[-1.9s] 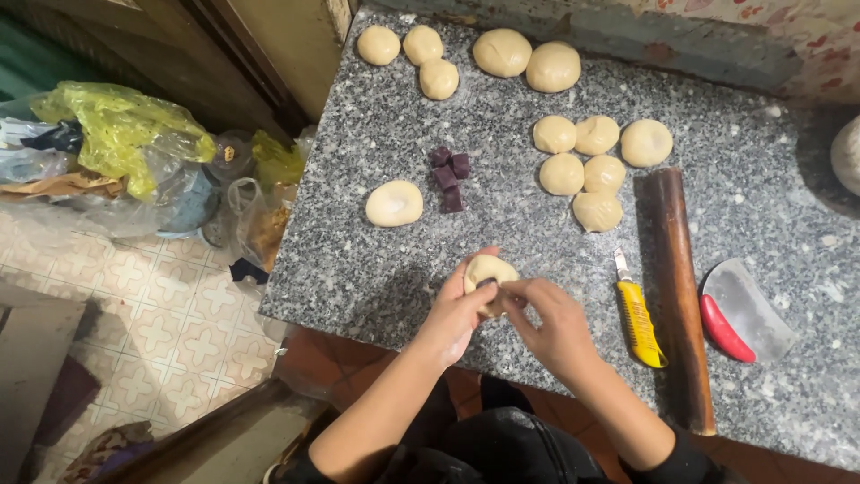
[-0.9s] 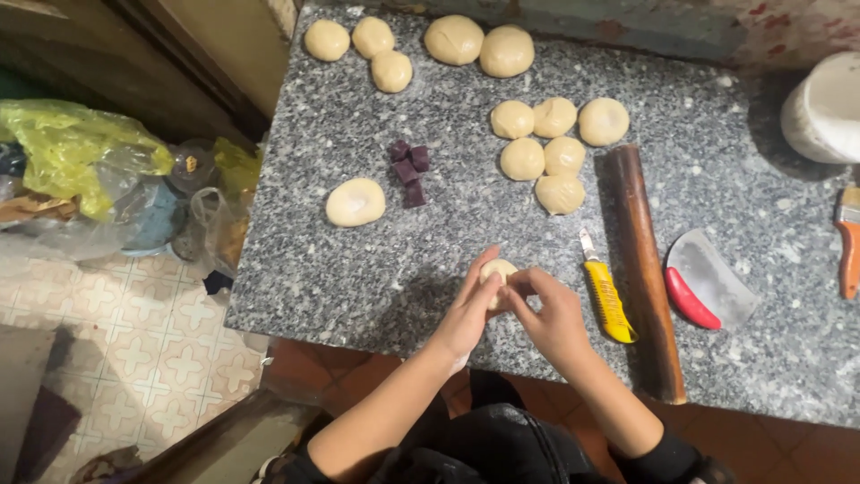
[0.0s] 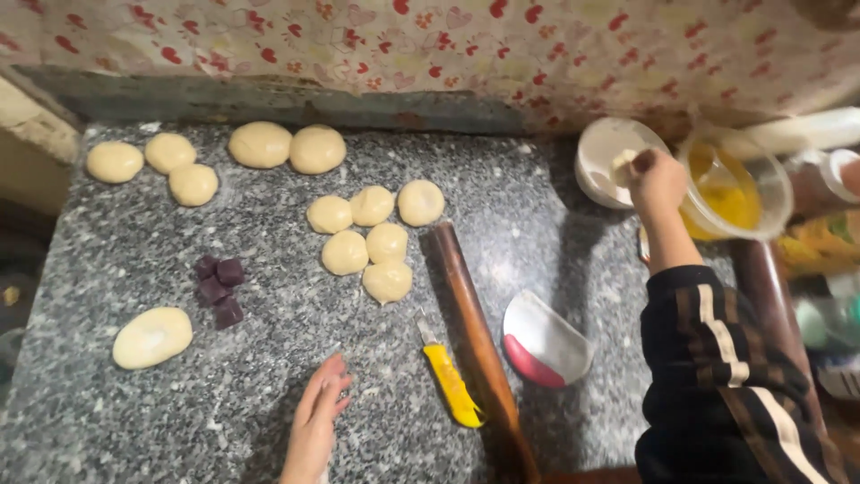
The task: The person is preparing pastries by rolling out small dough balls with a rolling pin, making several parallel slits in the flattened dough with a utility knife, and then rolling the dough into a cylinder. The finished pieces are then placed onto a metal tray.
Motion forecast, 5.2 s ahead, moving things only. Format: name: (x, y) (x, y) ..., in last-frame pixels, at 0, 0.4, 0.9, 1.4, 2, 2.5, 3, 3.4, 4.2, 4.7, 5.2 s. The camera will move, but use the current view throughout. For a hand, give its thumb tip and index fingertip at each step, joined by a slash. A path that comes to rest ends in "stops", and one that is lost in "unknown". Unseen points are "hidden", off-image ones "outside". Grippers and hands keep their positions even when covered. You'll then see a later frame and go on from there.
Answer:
pale dough ball: (623, 167) (594, 166) (305, 402) (278, 404) (294, 402) (320, 412) (289, 289) (272, 291) stops
pale dough ball: (329, 214) (329, 214) (329, 214) (329, 214) (329, 214) (329, 214) (329, 214) (334, 216) (71, 462) (190, 429) (225, 420)
purple filling cube: (227, 313) (227, 313) (227, 313) (227, 313) (227, 313) (227, 313) (227, 313) (227, 313) (227, 313) (248, 381) (254, 420)
left hand: (333, 371)/(342, 354) (403, 345)/(411, 326) (320, 407)/(297, 371) (341, 356)/(326, 313) (329, 347)/(314, 309) (300, 429)/(296, 415) (288, 263)/(283, 234) (337, 225)/(334, 214) (24, 473)/(10, 464) (159, 437)/(172, 415) (205, 443)/(222, 392)
right hand: (636, 164)/(635, 167) (599, 170)/(604, 175) (362, 366)/(352, 355) (361, 389)/(358, 387) (364, 387)/(361, 384) (361, 390)/(359, 390) (361, 398)/(363, 396) (361, 400)/(362, 401) (213, 355)/(203, 332) (193, 432)/(193, 398) (242, 461)/(254, 397)

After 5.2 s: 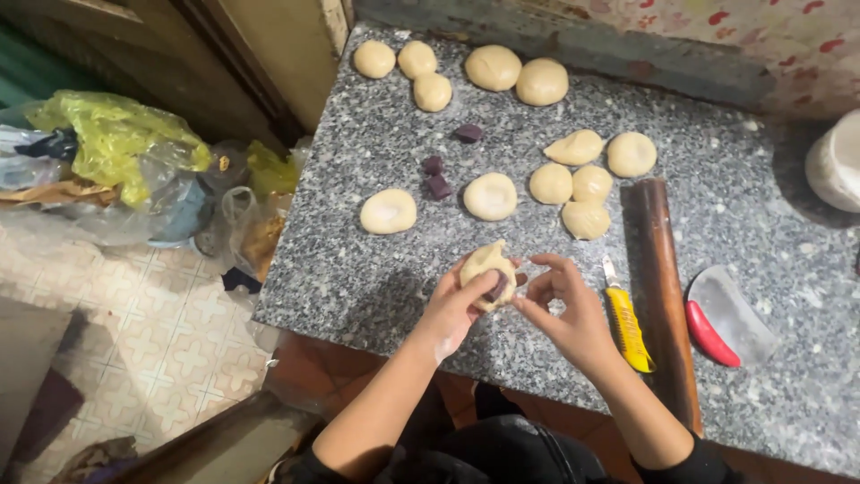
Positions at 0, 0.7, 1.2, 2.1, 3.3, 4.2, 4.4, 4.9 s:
pale dough ball: (486, 276) (507, 279) (513, 277) (660, 264) (587, 266) (482, 281) (486, 279) (500, 296)
left hand: (507, 279)/(501, 250) (528, 291)/(524, 249) (501, 253)/(517, 242) (663, 251)/(641, 228) (574, 252)/(577, 240) (551, 268)/(548, 228) (556, 268)/(549, 224) (507, 257)/(513, 228)
right hand: (513, 306)/(529, 261) (523, 296)/(528, 288) (521, 299)/(520, 286) (671, 267)/(675, 265) (598, 285)/(600, 264) (559, 311)/(554, 302) (563, 308)/(556, 300) (567, 310)/(561, 303)

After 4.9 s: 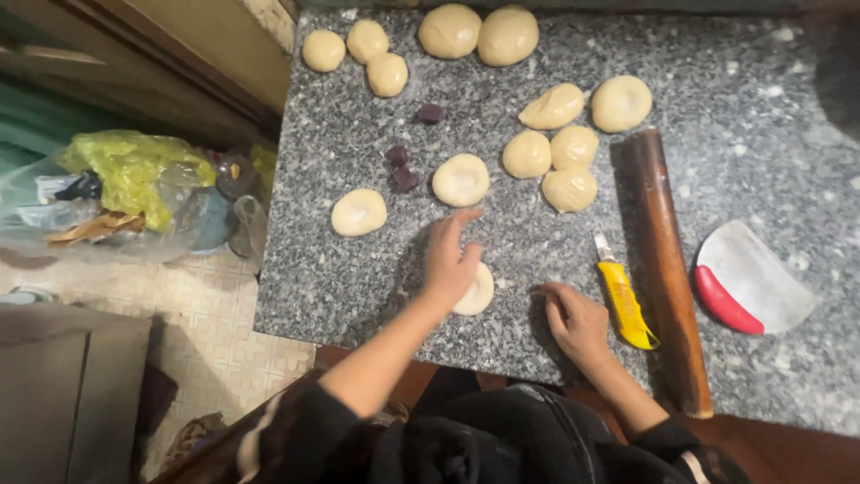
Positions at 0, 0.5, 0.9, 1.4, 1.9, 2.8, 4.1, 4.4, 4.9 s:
pale dough ball: (472, 288) (468, 300) (357, 270) stops
pale dough ball: (527, 155) (527, 155) (527, 155) (534, 152) (362, 254) (414, 267) (456, 282) (458, 283) (484, 280)
purple filling cube: (403, 179) (403, 179) (403, 179) (403, 179) (403, 179) (441, 276) (456, 284) hidden hidden
left hand: (476, 246)/(479, 215) (460, 303)/(459, 291) (349, 271)/(349, 246) (547, 169)/(546, 136) (356, 267)/(350, 250) (398, 268)/(404, 244) (438, 272)/(449, 239) (454, 294)/(450, 245) (469, 281)/(478, 245)
right hand: (548, 293)/(542, 286) (543, 298)/(537, 291) (544, 302)/(539, 291) (548, 303)/(541, 295) (524, 282)/(519, 275) (425, 297)/(423, 265) (457, 311)/(452, 297) (460, 300)/(455, 287) (483, 298)/(480, 288)

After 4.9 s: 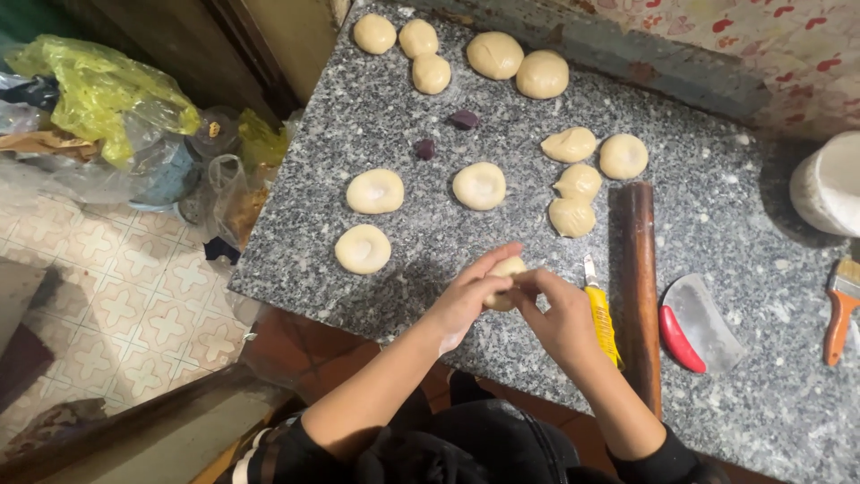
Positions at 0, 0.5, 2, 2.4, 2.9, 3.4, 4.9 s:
pale dough ball: (505, 281) (565, 276) (725, 206) (481, 279) (454, 275) (460, 276) (367, 134)
left hand: (508, 273)/(514, 244) (568, 270)/(564, 244) (636, 229)/(636, 216) (503, 286)/(489, 246) (527, 257)/(527, 213) (534, 259)/(530, 207) (513, 190)/(530, 171)
right hand: (511, 294)/(513, 283) (572, 289)/(575, 282) (750, 205)/(770, 180) (565, 268)/(555, 254) (545, 286)/(540, 280) (544, 285)/(541, 280) (534, 296)/(535, 284)

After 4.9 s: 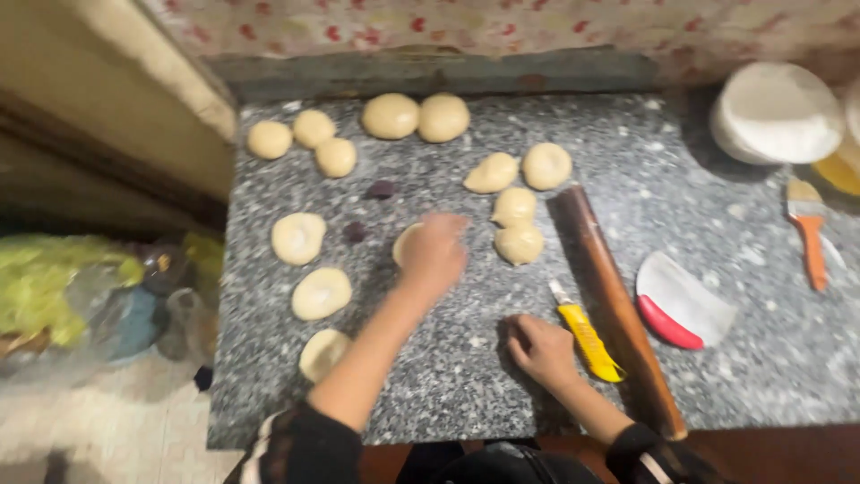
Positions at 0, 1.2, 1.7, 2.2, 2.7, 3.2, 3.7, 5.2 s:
pale dough ball: (519, 242) (310, 345) (394, 341) (470, 315) (455, 324) (455, 329) (471, 341) (652, 254)
purple filling cube: (380, 190) (380, 190) (430, 221) (480, 313) (460, 313) (458, 315) (473, 332) hidden
left hand: (451, 248)/(460, 225) (278, 373)/(260, 338) (350, 342)/(365, 321) (485, 344)/(446, 285) (463, 340)/(451, 295) (462, 343)/(458, 295) (478, 358)/(460, 302) (565, 298)/(561, 269)
right hand: (514, 336)/(510, 323) (411, 250)/(401, 235) (408, 247)/(413, 217) (471, 356)/(469, 319) (468, 358)/(474, 319) (473, 375)/(474, 351) (486, 361)/(485, 350) (683, 249)/(683, 251)

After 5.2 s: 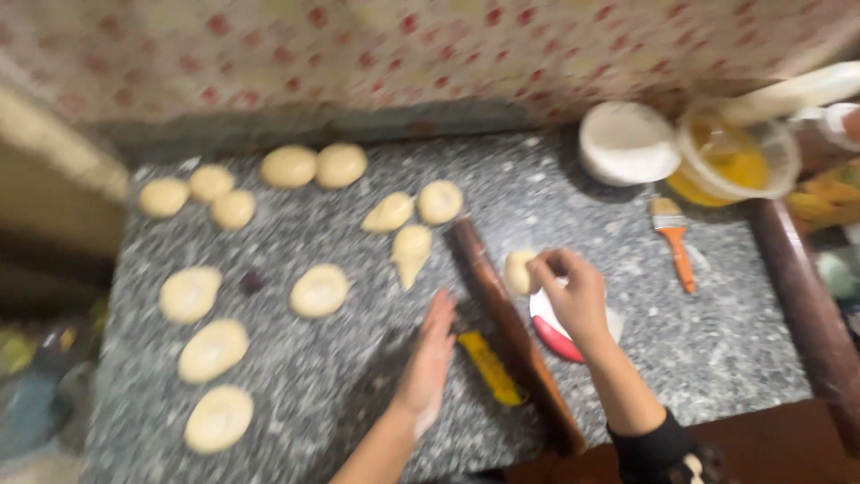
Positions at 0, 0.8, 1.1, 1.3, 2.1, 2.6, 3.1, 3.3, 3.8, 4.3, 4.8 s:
pale dough ball: (521, 272) (580, 188) (419, 349) (380, 395) (370, 401) (376, 399) (381, 415) (416, 387) (403, 371) stops
yellow utility knife: (489, 366) (489, 366) (489, 366) (489, 366) (489, 366) (494, 350) (577, 250) (583, 263) stops
wooden rolling pin: (517, 335) (517, 335) (517, 335) (517, 335) (517, 335) (517, 335) (517, 335) (526, 322) (425, 383) (422, 362) (430, 394)
left hand: (436, 320)/(439, 293) (443, 305)/(447, 287) (433, 347)/(408, 324) (405, 396)/(379, 361) (423, 347)/(398, 307) (371, 386)/(373, 356) (383, 420)/(375, 405) (403, 399)/(392, 352) (381, 399)/(382, 365) (374, 369)/(344, 323) (382, 422)/(350, 371)
right hand: (536, 263)/(539, 265) (591, 185)/(597, 173) (447, 343)/(440, 317) (423, 391)/(414, 364) (482, 383)/(470, 375) (506, 375)/(501, 328) (558, 286)/(560, 267) (516, 340)/(532, 308) (441, 404)/(429, 363) (454, 335)/(461, 289) (471, 383)/(481, 330)

